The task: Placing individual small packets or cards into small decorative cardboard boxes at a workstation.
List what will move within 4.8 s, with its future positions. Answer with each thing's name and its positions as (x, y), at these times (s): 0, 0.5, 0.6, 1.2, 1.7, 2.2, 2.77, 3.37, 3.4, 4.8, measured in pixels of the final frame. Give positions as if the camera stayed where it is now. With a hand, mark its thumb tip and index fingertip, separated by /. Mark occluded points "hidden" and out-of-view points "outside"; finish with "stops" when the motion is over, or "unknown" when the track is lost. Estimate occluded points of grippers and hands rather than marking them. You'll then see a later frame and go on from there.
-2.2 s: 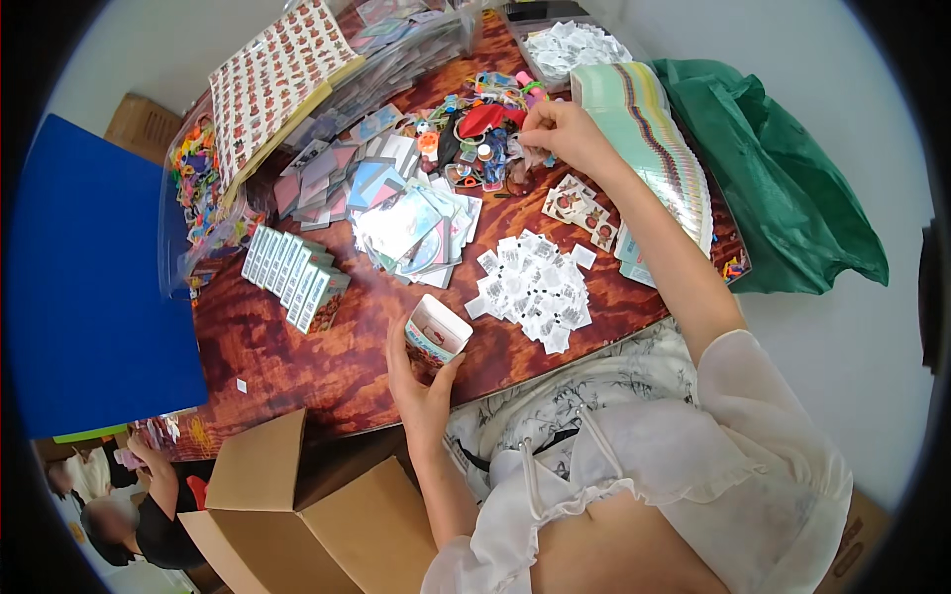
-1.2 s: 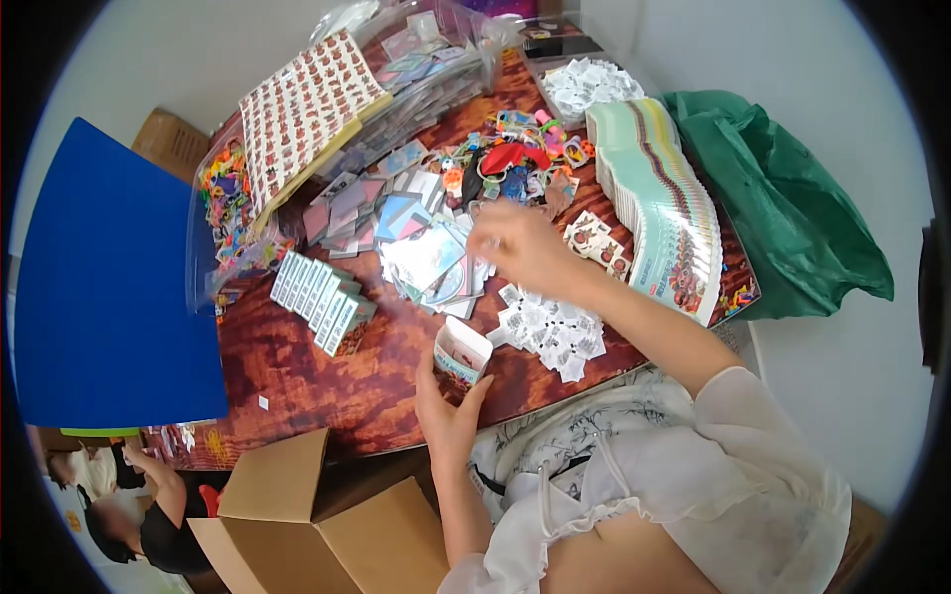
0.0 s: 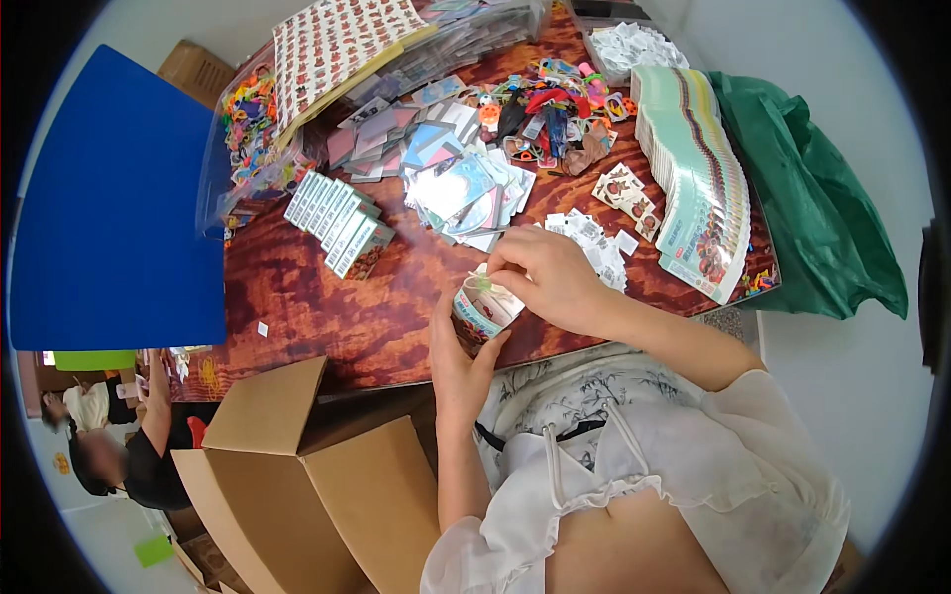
small mint printed box: (484, 310) (490, 322) (489, 326) (487, 305) (494, 297) (482, 302) (506, 304) (506, 310) (505, 311) (541, 292)
thin bracelet with green charm: (480, 284) (505, 317) (502, 314) (489, 300) (494, 292) (482, 295) (502, 302) (500, 311) (500, 311) hidden
small cartoon sticker: hidden hidden hidden hidden (617, 184) (624, 234) (595, 253) (612, 240) (616, 237) hidden
left hand: (501, 334)/(457, 289) (508, 342)/(467, 297) (507, 341)/(470, 295) (504, 327)/(457, 287) (511, 323)/(465, 283) (503, 327)/(455, 287) (516, 330)/(476, 286) (513, 335)/(475, 286) (515, 336)/(475, 287) (540, 320)/(496, 271)
right hand: (498, 276)/(501, 271) (502, 300)/(507, 295) (498, 308)/(503, 300) (593, 231)/(593, 228) (615, 192)/(618, 174) (625, 237)/(624, 226) (592, 263)/(593, 253) (601, 246)/(603, 239) (603, 244)/(605, 238) (558, 270)/(550, 254)

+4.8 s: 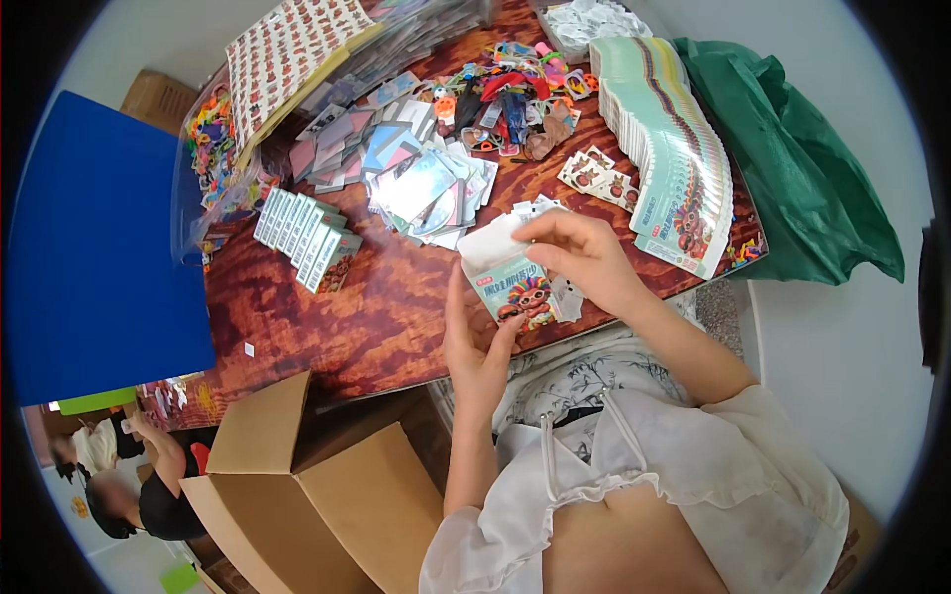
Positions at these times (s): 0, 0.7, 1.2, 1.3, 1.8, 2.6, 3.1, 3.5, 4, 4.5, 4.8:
small mint printed box: (511, 285) (539, 309) (542, 324) (537, 323) (535, 320) (335, 258) (344, 269) stops
small mint printed box: (684, 230) (684, 230) (684, 230) (684, 230) (684, 230) (684, 230) (672, 224) (672, 221) (613, 263) (533, 317) (530, 309)
left hand: (517, 313)/(467, 267) (527, 325)/(488, 275) (525, 333)/(491, 283) (524, 333)/(487, 283) (522, 330)/(507, 284) (339, 278)/(315, 253) (387, 269)/(344, 243) (467, 291)/(442, 254) (583, 374)/(582, 302) (548, 352)/(545, 306) (520, 318)/(530, 294)
right hand: (529, 260)/(520, 244) (544, 283)/(539, 274) (550, 290)/(544, 283) (553, 291)/(541, 284) (550, 293)/(542, 281) (537, 298)/(528, 296) (679, 250)/(686, 205) (679, 246)/(691, 208) (569, 373)/(561, 364) (545, 316)/(544, 300) (549, 283)/(534, 274)

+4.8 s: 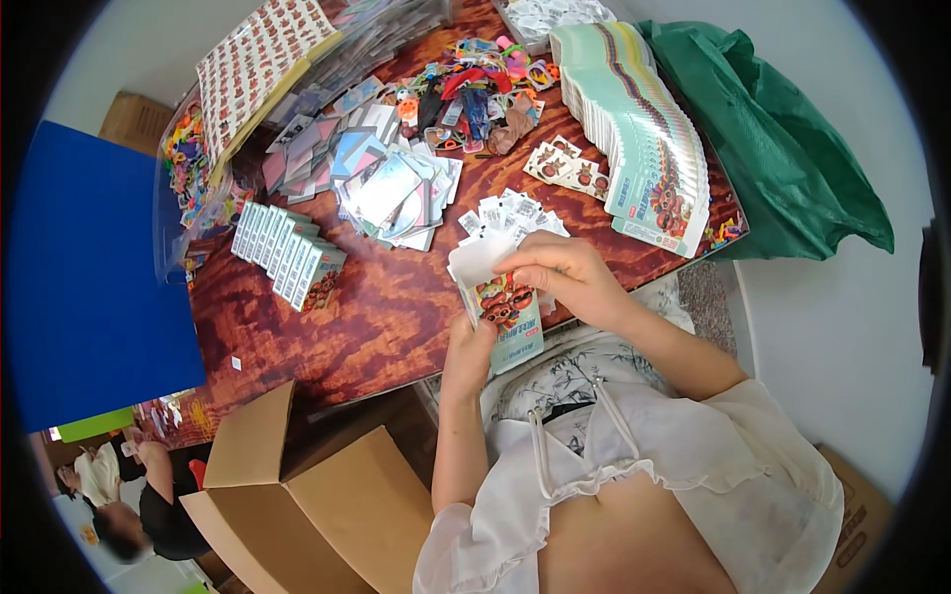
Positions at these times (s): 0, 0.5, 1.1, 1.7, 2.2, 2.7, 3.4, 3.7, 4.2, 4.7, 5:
small mint printed box: (502, 304) (521, 300) (530, 313) (534, 323) (536, 329) (537, 331) (419, 298) (429, 295) (420, 289) (439, 276) (436, 276)
light blue card: (389, 190) (389, 190) (389, 190) (389, 190) (389, 190) (389, 190) (389, 190) (389, 192) (425, 223) (446, 257) (437, 260)
left hand: (494, 315)/(504, 290) (494, 318)/(479, 274) (509, 324)/(478, 275) (513, 327)/(482, 268) (515, 332)/(492, 273) (519, 332)/(495, 275) (467, 310)/(398, 268) (452, 312)/(394, 277) (444, 310)/(387, 280) (462, 301)/(410, 260) (462, 296)/(410, 264)
right hand: (518, 277)/(502, 269) (531, 269)/(526, 256) (525, 280)/(530, 272) (544, 284)/(532, 273) (548, 288)/(545, 284) (554, 293)/(546, 285) (444, 265)/(441, 259) (421, 189)/(392, 163) (440, 202)/(442, 202) (447, 235)/(426, 212) (411, 185)/(413, 179)

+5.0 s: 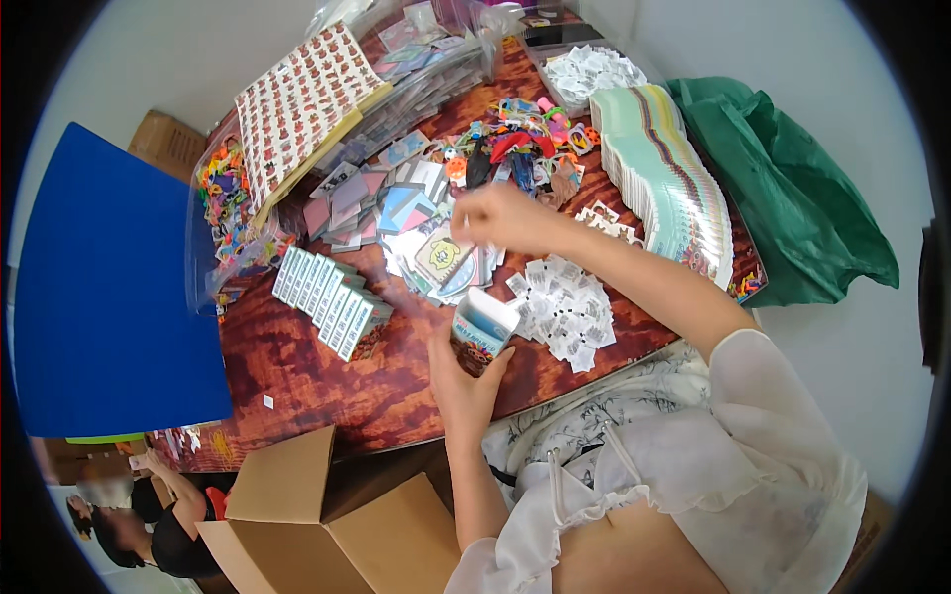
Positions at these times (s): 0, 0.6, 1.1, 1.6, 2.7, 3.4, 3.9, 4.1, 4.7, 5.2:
small mint printed box: (481, 333) (467, 308) (475, 303) (476, 316) (499, 324) (492, 339) (502, 336) (502, 339) (485, 339) (487, 336)
red packet: (517, 143) (517, 143) (517, 143) (525, 133) (521, 166) (495, 302) (510, 317) (515, 323) (488, 337) (490, 335)
light blue card: (484, 318) (469, 296) (480, 290) (479, 305) (497, 324) hidden hidden hidden hidden hidden
small cartoon sticker: hidden hidden hidden hidden hidden hidden hidden hidden (591, 215) (595, 285)
left hand: (506, 352)/(457, 320) (490, 334)/(441, 302) (500, 324)/(450, 293) (500, 337)/(452, 304) (518, 345)/(467, 303) (526, 346)/(475, 317) (517, 358)/(481, 318) (523, 352)/(479, 317) (517, 356)/(465, 320) (517, 359)/(467, 325)
right hand: (461, 245)/(461, 238) (467, 181)/(467, 183) (512, 186)/(513, 183) (531, 120)/(537, 120) (536, 148)/(533, 146) (507, 308)/(497, 291) (526, 366)/(510, 356) (553, 333)/(539, 327) (601, 236)/(605, 228) (596, 294)/(597, 282)

